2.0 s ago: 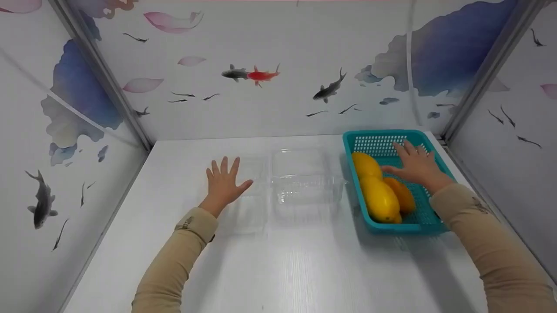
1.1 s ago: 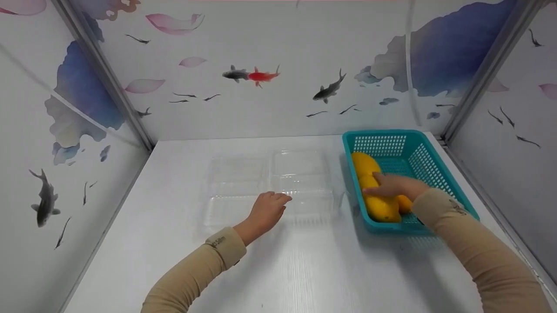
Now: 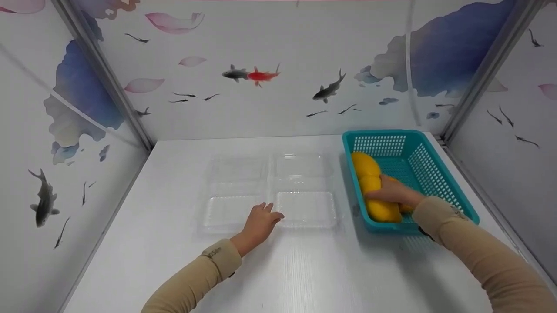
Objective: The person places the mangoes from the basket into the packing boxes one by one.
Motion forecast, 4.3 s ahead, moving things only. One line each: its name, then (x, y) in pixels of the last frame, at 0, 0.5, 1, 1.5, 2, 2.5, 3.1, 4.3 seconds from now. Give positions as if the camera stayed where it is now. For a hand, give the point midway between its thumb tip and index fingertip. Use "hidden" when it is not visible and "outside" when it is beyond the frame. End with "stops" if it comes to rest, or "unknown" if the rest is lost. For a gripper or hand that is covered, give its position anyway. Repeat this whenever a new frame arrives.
large yellow mango: (380, 199) (376, 188) (350, 172) (305, 185) (297, 196) (296, 201) stops
right hand: (375, 187) (377, 175) (351, 161) (309, 176) (301, 188) (300, 194) (304, 194) (361, 135)

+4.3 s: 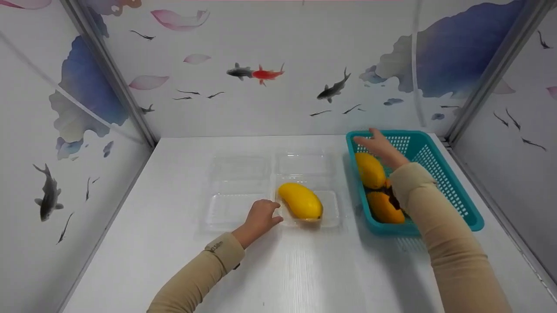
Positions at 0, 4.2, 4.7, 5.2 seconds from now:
small orange mango: (388, 183) (396, 160) (353, 156) (327, 179)
right hand: (365, 135) (395, 151) (355, 143) (326, 170)

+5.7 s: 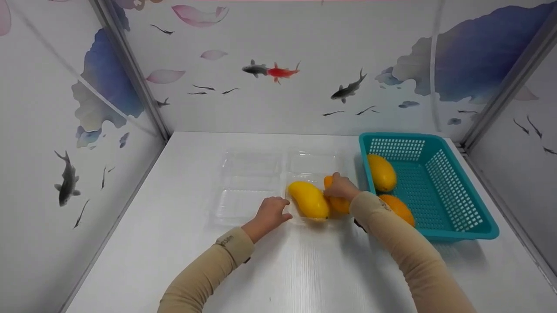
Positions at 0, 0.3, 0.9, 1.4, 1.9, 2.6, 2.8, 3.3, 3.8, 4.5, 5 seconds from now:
right hand: (333, 188) (335, 189) (338, 175) (350, 166) (354, 165) (356, 157) (356, 156) (360, 149) (363, 164) (361, 217) (360, 225)

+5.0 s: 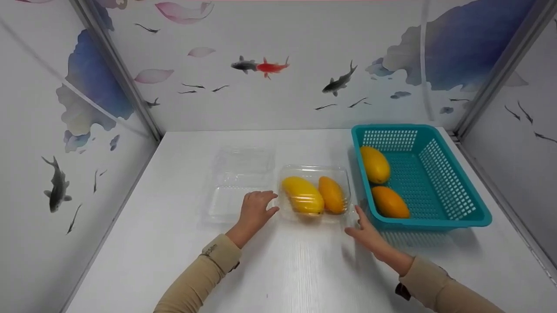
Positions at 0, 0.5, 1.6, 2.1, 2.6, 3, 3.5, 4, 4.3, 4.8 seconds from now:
large yellow mango: (304, 196) (304, 196) (304, 196) (304, 196) (304, 196) (304, 196) (304, 196) (304, 196) (301, 197) (302, 181)
small orange mango: (332, 195) (332, 195) (332, 195) (332, 195) (332, 195) (332, 195) (332, 195) (332, 195) (330, 192) (331, 179)
clear plastic clamshell box: (314, 193) (315, 193) (314, 194) (314, 194) (314, 195) (315, 194) (314, 196) (314, 196) (314, 196) (312, 180)
left hand: (282, 203) (282, 208) (284, 211) (286, 210) (286, 209) (286, 210) (285, 213) (287, 232) (275, 219) (257, 214)
right hand: (355, 217) (356, 211) (350, 218) (350, 218) (351, 219) (349, 218) (345, 228) (327, 218) (321, 214) (316, 196)

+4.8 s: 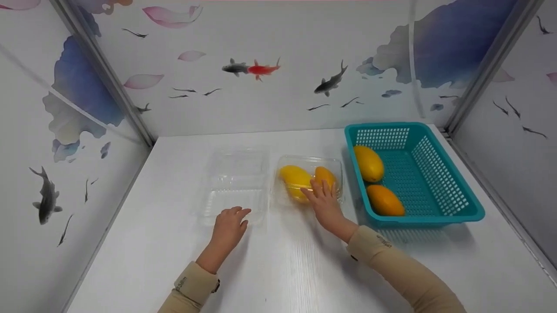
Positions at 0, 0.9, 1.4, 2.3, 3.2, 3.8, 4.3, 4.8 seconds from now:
large yellow mango: (297, 183) (299, 159) stops
small orange mango: (326, 179) (323, 152) stops
clear plastic clamshell box: (307, 181) (308, 157) stops
clear plastic clamshell box: (236, 187) (236, 191) (245, 202) (254, 218) (275, 207) (302, 194) (303, 191) (305, 189)
left hand: (253, 217) (259, 224) (272, 237) (287, 261) (299, 258) (266, 223) (274, 228) (279, 227)
right hand: (312, 197) (316, 168) (314, 168) (288, 192) (313, 192) (341, 190) (341, 184) (363, 146)

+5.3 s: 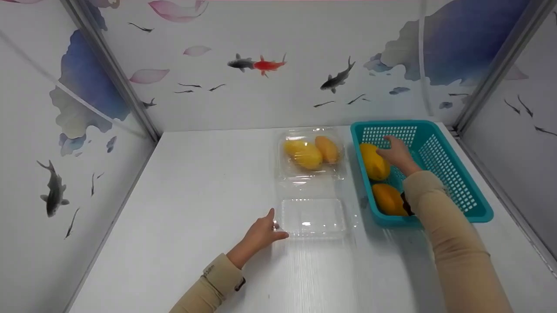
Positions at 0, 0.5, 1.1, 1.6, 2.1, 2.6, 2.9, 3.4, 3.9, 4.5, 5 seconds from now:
large yellow mango: (375, 163) (373, 161) (374, 161) (376, 159) (384, 135) (346, 146) (324, 169) (309, 203) (304, 210) (302, 210) (308, 210)
right hand: (384, 145) (379, 159) (380, 163) (383, 160) (393, 138) (358, 147) (338, 170) (321, 202) (316, 211) (314, 210) (316, 186)

